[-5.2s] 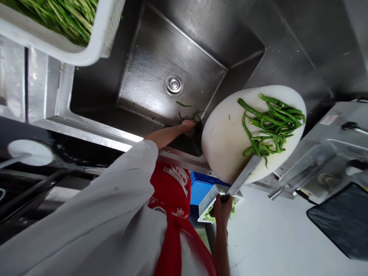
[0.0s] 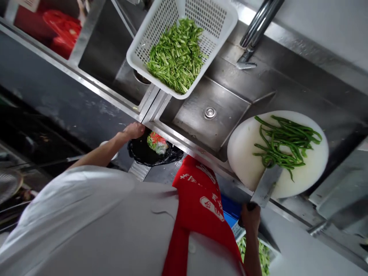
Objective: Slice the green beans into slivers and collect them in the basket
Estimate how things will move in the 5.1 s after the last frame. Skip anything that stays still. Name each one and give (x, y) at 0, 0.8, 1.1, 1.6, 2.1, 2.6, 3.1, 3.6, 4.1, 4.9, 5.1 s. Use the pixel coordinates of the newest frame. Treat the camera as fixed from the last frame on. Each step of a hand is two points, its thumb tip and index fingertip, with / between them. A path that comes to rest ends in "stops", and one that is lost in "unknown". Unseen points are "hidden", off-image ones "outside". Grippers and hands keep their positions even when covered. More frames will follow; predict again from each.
steel cleaver with dark handle: hidden (270, 197) (270, 194) (271, 190) (256, 175) (253, 177) (282, 192) (284, 186) (272, 181) (270, 172) (266, 163)
curled green bean: (268, 160) (267, 157) (256, 155) (252, 163) hidden hidden (252, 159) (263, 169) (254, 161) stops

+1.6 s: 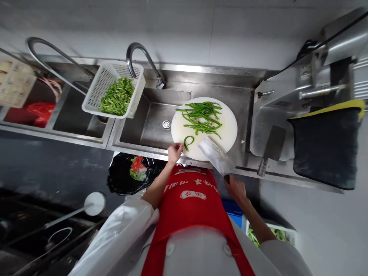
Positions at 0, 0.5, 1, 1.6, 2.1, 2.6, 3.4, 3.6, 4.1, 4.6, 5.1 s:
steel cleaver with dark handle: (216, 157) (196, 150) (193, 151) (212, 152) (213, 147) (203, 147) (197, 141) (192, 136) (188, 136) (187, 136) (182, 138)
left hand: (183, 145)/(182, 146) (149, 164)/(150, 164) (152, 159)/(155, 158) (188, 146)/(188, 144) (193, 141)/(193, 143) (193, 142)/(194, 141) (193, 142)/(194, 141) (188, 142)/(190, 141) (183, 148)/(185, 146) stops
right hand: (225, 179)/(229, 178) (199, 173)/(203, 171) (199, 175)/(202, 173) (222, 171)/(223, 171) (225, 159)/(226, 158) (218, 161)/(219, 159) (206, 152)/(209, 152) (204, 149)/(206, 150) (200, 147)/(202, 146) (199, 149)/(201, 147) (195, 152)/(197, 147)

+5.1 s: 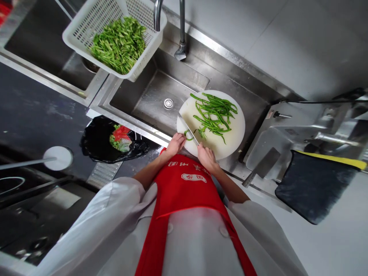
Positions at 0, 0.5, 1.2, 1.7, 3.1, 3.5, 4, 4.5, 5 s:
steel cleaver with dark handle: (189, 130) (188, 133) (189, 133) (191, 144) (201, 140) (209, 143) (203, 142) (201, 140) (197, 135)
right hand: (199, 149)/(201, 145) (197, 150)/(199, 146) (199, 149)/(201, 150) (202, 156)/(202, 157) (204, 168)/(207, 154) (214, 161)/(212, 161) (211, 159)/(212, 160) (208, 155)/(209, 157) (205, 152)/(205, 155)

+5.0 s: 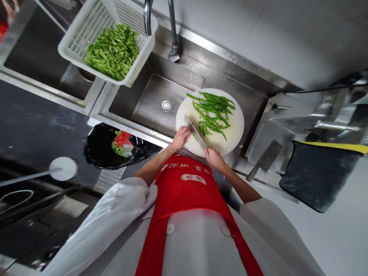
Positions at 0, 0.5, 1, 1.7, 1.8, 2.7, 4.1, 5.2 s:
steel cleaver with dark handle: (196, 133) (196, 134) (195, 132) (198, 130) (198, 132) (193, 143) (197, 139) (208, 135)
slender green bean: hidden hidden hidden hidden hidden (208, 122) (180, 132) (183, 127)
left hand: (192, 134)/(193, 134) (191, 133)/(194, 133) (188, 131)/(190, 130) (189, 131)/(191, 129) (189, 130)/(191, 129) (212, 127)/(209, 124) (179, 134)/(178, 132) (183, 130)/(184, 128)
right hand: (206, 150)/(206, 152) (205, 148)/(206, 152) (204, 148)/(205, 151) (206, 147)/(207, 151) (207, 149)/(207, 152) (203, 155)/(203, 158) (209, 156)/(209, 159) (216, 156)/(215, 160)

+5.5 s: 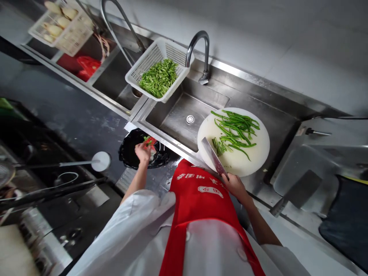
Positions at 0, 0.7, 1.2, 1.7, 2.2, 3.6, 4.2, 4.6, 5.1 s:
steel cleaver with dark handle: (214, 157) (218, 154) (218, 156) (215, 147) (217, 150) (213, 152) (214, 156) (209, 153) (212, 156)
slender green bean: (207, 144) (212, 151) (213, 152) (212, 152) (214, 150) hidden hidden hidden hidden
long thin-tipped green bean: (241, 151) (241, 151) (241, 151) (241, 151) (241, 151) (245, 154) (203, 146) stops
left hand: (151, 144)/(150, 144) (210, 155)/(213, 153) (212, 156)/(215, 154) (212, 155)/(214, 153) (213, 154)/(216, 152) (245, 152)/(245, 154) (190, 149)/(192, 147) (171, 149)/(175, 150) (190, 147)/(193, 147)
right hand: (224, 175)/(224, 180) (225, 173)/(226, 177) (226, 173)/(226, 177) (224, 166)/(224, 171) (227, 169)/(227, 173) (223, 170)/(223, 173) (214, 181)/(220, 166) (207, 178)/(209, 165) (210, 180)/(215, 167)

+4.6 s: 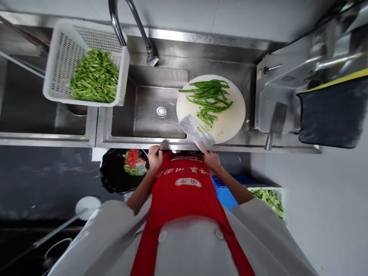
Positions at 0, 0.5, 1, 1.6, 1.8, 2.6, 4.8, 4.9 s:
steel cleaver with dark handle: (197, 133) (201, 133) (202, 130) (203, 126) (203, 125) (200, 127) (198, 133) (198, 133)
long thin-tipped green bean: (188, 129) (188, 129) (197, 129) (194, 127) (193, 126) hidden hidden hidden
left hand: (159, 149)/(163, 148) (177, 136)/(180, 135) (191, 127)/(193, 126) (198, 130)/(200, 127) (198, 129)/(200, 127) (193, 128)/(195, 126) (211, 111)/(211, 114) (208, 112)/(209, 113)

